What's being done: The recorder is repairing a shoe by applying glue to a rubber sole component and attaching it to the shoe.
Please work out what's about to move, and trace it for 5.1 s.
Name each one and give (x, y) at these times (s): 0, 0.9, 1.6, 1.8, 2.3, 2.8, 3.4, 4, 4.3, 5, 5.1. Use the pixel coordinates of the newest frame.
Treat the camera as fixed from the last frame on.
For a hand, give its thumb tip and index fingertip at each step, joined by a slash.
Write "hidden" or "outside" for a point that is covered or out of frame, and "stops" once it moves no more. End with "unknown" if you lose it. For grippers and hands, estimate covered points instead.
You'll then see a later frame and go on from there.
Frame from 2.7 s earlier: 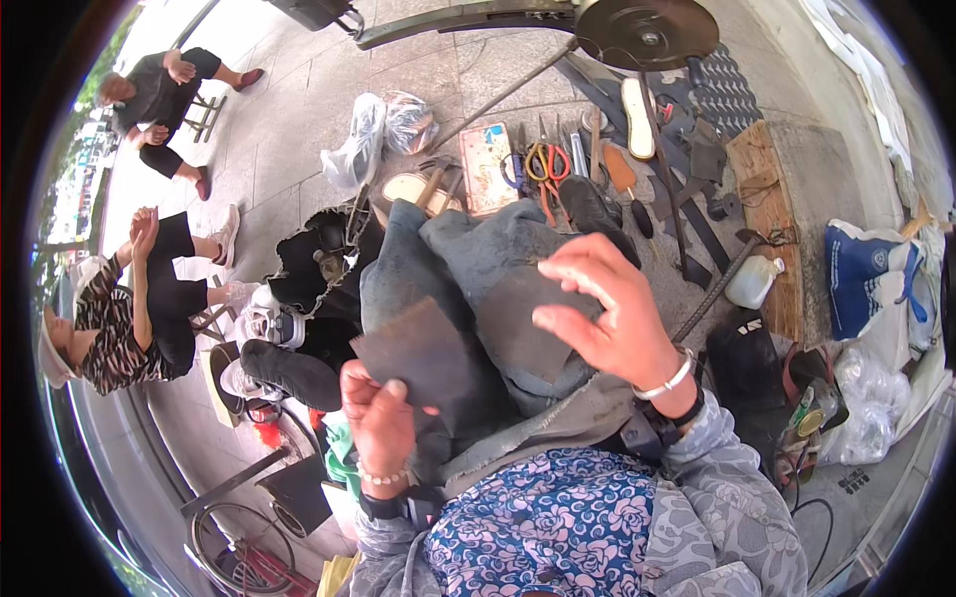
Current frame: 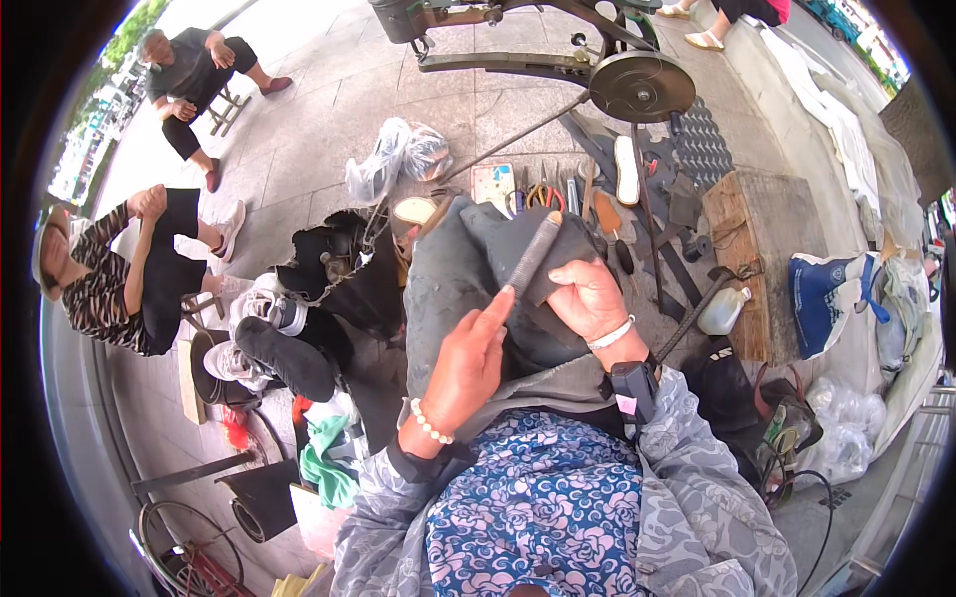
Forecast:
dark rubber sole piece: (550, 251) (539, 252) (539, 257) (530, 261) (549, 243) (559, 245) (523, 271) (533, 265) (540, 258) stops
metal file with wooden handle: (532, 257) (509, 200) (520, 196) (530, 233) (508, 191) (528, 245) (467, 201) (535, 272) (517, 247) (510, 198) (532, 250)
left hand: (497, 336)/(505, 288) (484, 282)/(491, 240) (489, 281)/(504, 235) (493, 294)/(508, 250) (494, 274)/(499, 231) (504, 319)/(512, 276) (486, 279)/(465, 228) (492, 336)/(508, 295) (485, 312)/(500, 270) (494, 286)/(499, 241) (500, 316)/(508, 272)
right hand: (561, 266)/(547, 224) (544, 277)/(536, 222) (550, 279)/(533, 228) (541, 285)/(526, 232) (561, 262)/(555, 223) (569, 267)/(573, 206) (595, 266)/(533, 227) (549, 291)/(522, 235) (539, 286)/(524, 233) (548, 283)/(541, 233) (546, 283)/(540, 234)

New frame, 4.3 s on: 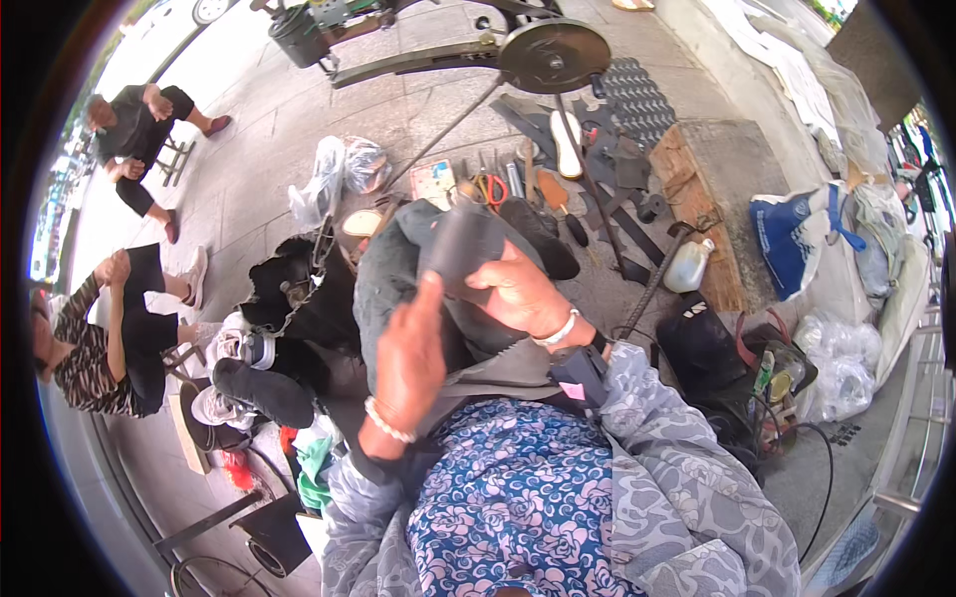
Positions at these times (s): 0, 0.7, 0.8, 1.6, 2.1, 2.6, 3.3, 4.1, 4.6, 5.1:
dark rubber sole piece: (469, 249) (474, 245) (474, 246) (473, 243) (479, 233) (478, 234) (469, 239) (473, 227) (469, 231) (469, 233)
metal file with wooden handle: (445, 243) (425, 197) (458, 244) (460, 243) (433, 203) (408, 193) (403, 191) (425, 211) (461, 258) (428, 208)
left hand: (426, 313)/(429, 269) (428, 286)/(423, 241) (441, 315)/(438, 270) (447, 310)/(445, 269) (438, 279)/(431, 238) (424, 276)/(412, 237) (425, 266)/(413, 230) (431, 299)/(424, 251) (439, 327)/(442, 277) (425, 283)/(412, 240)
right hand: (474, 278)/(449, 228) (483, 273)/(469, 224) (482, 273)/(468, 225) (483, 266)/(472, 219) (482, 265)/(473, 217) (484, 266)/(477, 215) (479, 269)/(469, 221) (483, 263)/(471, 211) (483, 269)/(469, 216) (480, 275)/(462, 222)

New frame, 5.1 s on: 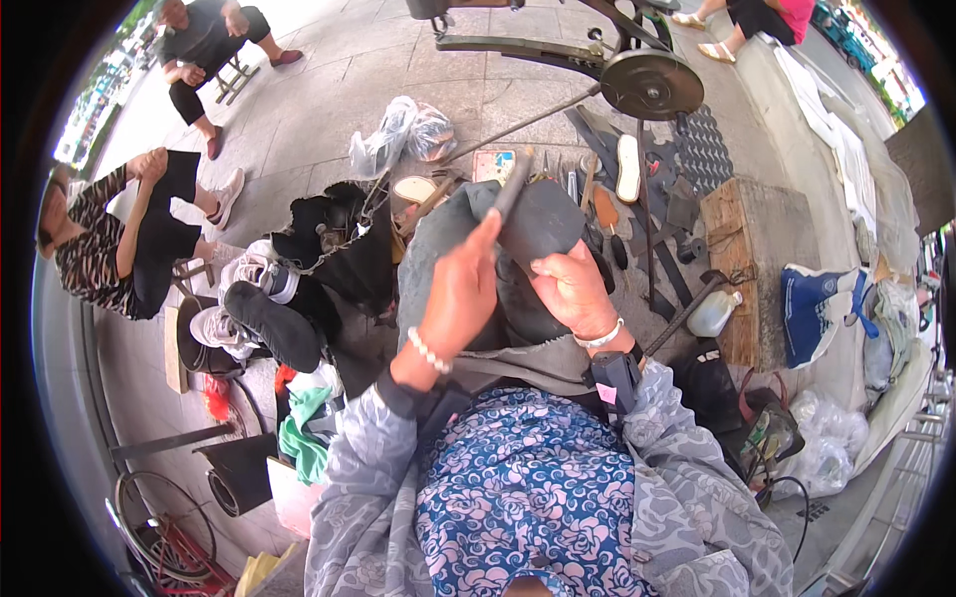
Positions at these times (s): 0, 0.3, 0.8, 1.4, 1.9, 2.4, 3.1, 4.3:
dark rubber sole piece: (541, 224) (533, 234) (541, 248) (539, 245) (549, 242) (552, 234) (537, 248) (572, 231)
metal file with wooden handle: (511, 188) (456, 177) (513, 183) (550, 237) (540, 206) (530, 194) (472, 186) (480, 187)
left hand: (487, 258)/(488, 214) (492, 244)/(469, 206) (494, 266)/(493, 213) (510, 294)/(521, 252) (504, 274)/(517, 230) (500, 276)/(512, 231) (490, 253)/(473, 211) (469, 259)/(460, 224)
right hand: (541, 265)/(537, 211) (550, 276)/(541, 215) (561, 262)/(544, 223) (552, 273)/(541, 218) (595, 224)/(559, 208) (599, 223)/(565, 205) (585, 226)/(551, 210) (625, 228)/(574, 197)

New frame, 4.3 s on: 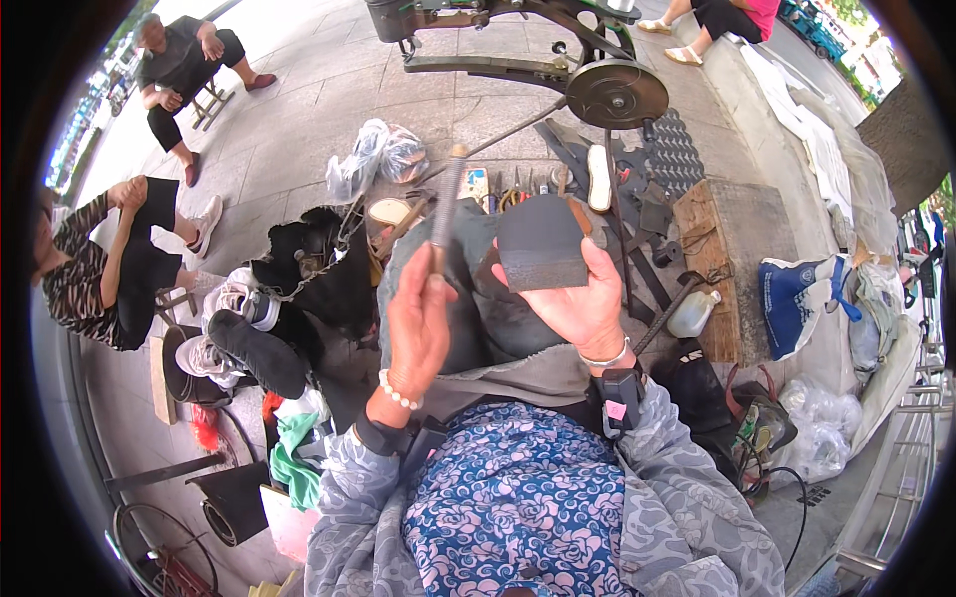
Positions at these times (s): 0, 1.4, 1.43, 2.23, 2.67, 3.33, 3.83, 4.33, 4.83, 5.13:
dark rubber sole piece: (541, 243) (517, 245) (515, 246) (506, 261) (504, 279) (512, 257) (526, 253) (528, 252) (507, 275) (510, 263)
metal file with wooden handle: (447, 206) (512, 232) (502, 216) (493, 192) (473, 199) (488, 193) (501, 217) (505, 248) (458, 206) (471, 182)
left hand: (441, 278)/(430, 245) (474, 298)/(488, 254) (471, 285)/(483, 240) (473, 271)/(474, 224) (472, 273)/(457, 219) (467, 274)/(476, 229) (470, 298)/(479, 255) (479, 318)/(483, 275) (469, 278)/(445, 225) (458, 261)/(452, 210)
right hand: (593, 236)/(540, 210) (522, 285)/(516, 220) (520, 287)/(514, 221) (510, 301)/(508, 229) (534, 292)/(508, 233) (519, 289)/(508, 238) (529, 278)/(525, 229) (533, 278)/(531, 228) (545, 281)/(517, 231) (530, 280)/(512, 241)

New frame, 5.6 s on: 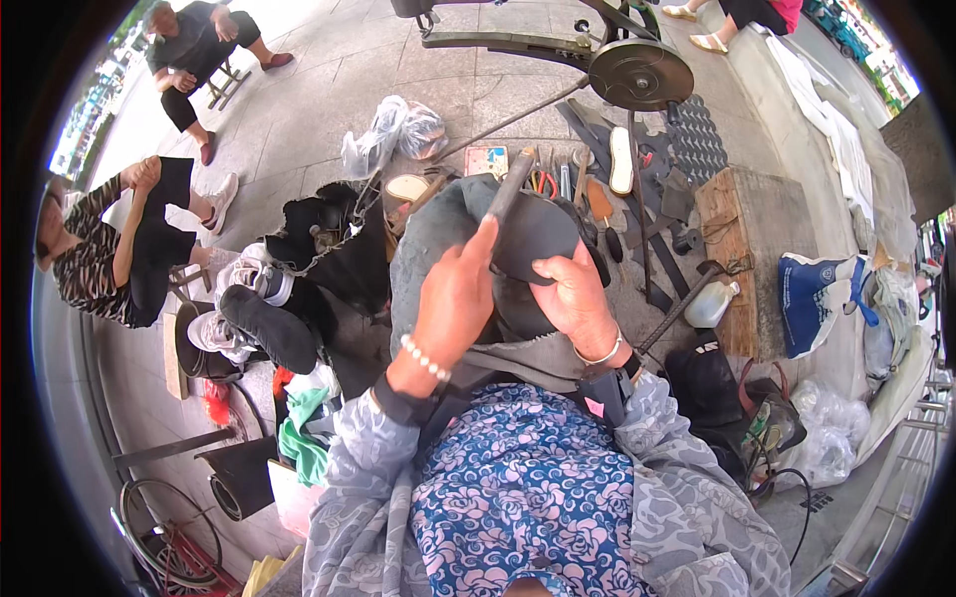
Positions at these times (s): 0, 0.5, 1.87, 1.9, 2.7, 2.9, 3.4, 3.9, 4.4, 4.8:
dark rubber sole piece: (535, 236) (531, 236) (610, 268) (610, 269) (587, 262) (582, 250) (493, 254) (483, 283) (481, 267) (491, 270)
metal file with wooden handle: (509, 187) (529, 238) (385, 205) (397, 200) (446, 173) (583, 163) stops
left hand: (482, 266)/(493, 226) (486, 303)/(500, 263) (381, 255)/(383, 244) (389, 252)/(390, 242) (438, 232)/(443, 230) (409, 215)/(413, 206) (469, 273)/(481, 227) (471, 285)/(462, 274) (474, 263)/(465, 254) (486, 266)/(478, 253)
right hand: (540, 261)/(538, 210) (548, 259)/(548, 211) (635, 281)/(631, 241) (632, 284)/(632, 246) (601, 277)/(611, 253) (591, 265)/(598, 237) (527, 273)/(506, 241) (780, 284)/(792, 323) (824, 278)/(850, 289) (820, 299)/(835, 301)

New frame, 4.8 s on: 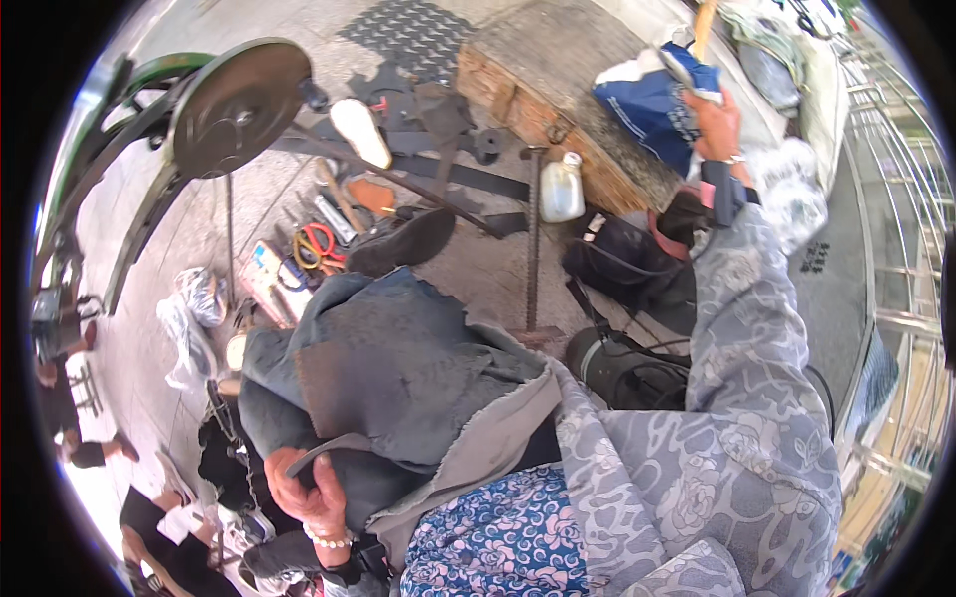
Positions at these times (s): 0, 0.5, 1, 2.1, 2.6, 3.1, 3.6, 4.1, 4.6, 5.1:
dark rubber sole piece: (326, 452) (323, 455) (330, 480) (329, 460) (334, 454) (334, 457) (335, 462) (332, 459) (331, 448) (326, 438)
blue and white tote bag: (660, 101) (487, 120) (434, 137) (442, 147) stops
wooden toolbox lid: (568, 67) (568, 67) (568, 67) (568, 67) (568, 67) (568, 67) (568, 67) (568, 67) (597, 73) (636, 41)
right hand: (684, 92)/(703, 80) outside (446, 50)/(438, 36) (567, 160)/(563, 150) (566, 198)/(561, 190) (542, 163)/(562, 145) (508, 207)/(545, 187) (536, 153)/(562, 144) (535, 148)/(543, 144) (602, 96)/(606, 84)

